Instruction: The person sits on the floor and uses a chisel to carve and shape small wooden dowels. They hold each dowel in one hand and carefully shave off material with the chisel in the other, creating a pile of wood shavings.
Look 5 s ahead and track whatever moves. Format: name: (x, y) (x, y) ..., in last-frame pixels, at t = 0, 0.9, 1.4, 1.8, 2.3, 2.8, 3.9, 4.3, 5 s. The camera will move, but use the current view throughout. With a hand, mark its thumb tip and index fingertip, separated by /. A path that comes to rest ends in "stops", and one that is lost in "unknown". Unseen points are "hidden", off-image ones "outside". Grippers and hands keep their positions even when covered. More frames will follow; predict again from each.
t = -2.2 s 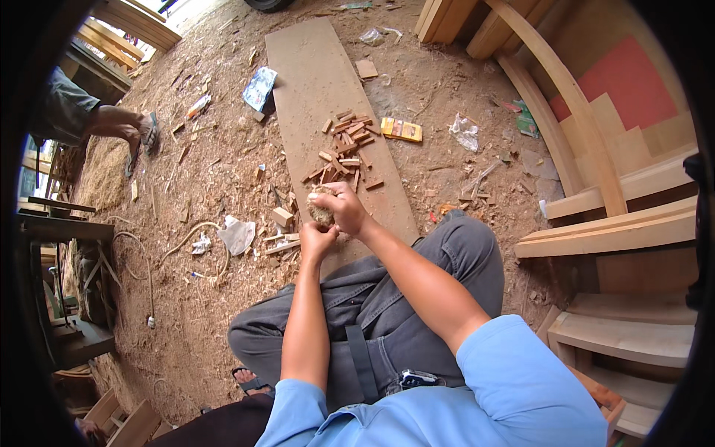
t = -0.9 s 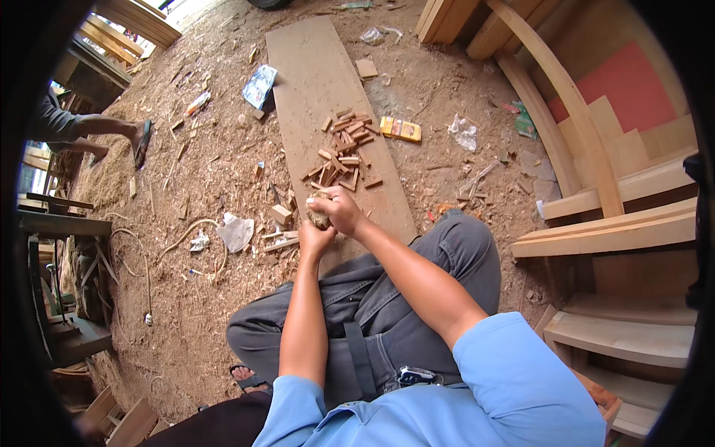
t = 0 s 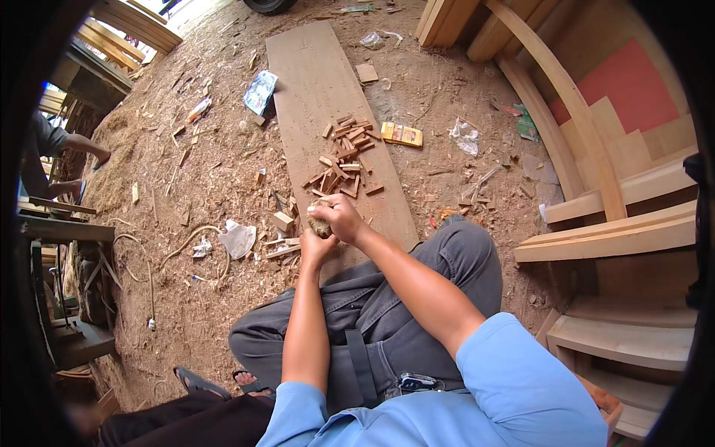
wooden-handled chisel: (320, 222) (323, 217) (323, 222) (320, 223) (349, 180) (384, 197) (400, 241) (394, 235) (394, 250)
small wooden dowel: hidden hidden hidden hidden (319, 214) (300, 222) (292, 215) stops
left hand: (336, 232)/(327, 229) (337, 233)/(330, 233) (337, 230)/(328, 225) (336, 229)/(332, 234) (313, 215)/(313, 217) (289, 233)/(291, 230) (286, 228)/(286, 218) (280, 227)/(287, 223) (290, 227)/(288, 221)
right hand: (310, 211)/(312, 220) (313, 209)/(314, 219) (312, 210)/(316, 221) (313, 209)/(319, 220) (345, 175)/(343, 186) (363, 207)/(376, 187) (388, 237)/(396, 221) (377, 214)/(387, 214) (375, 244)/(383, 213)

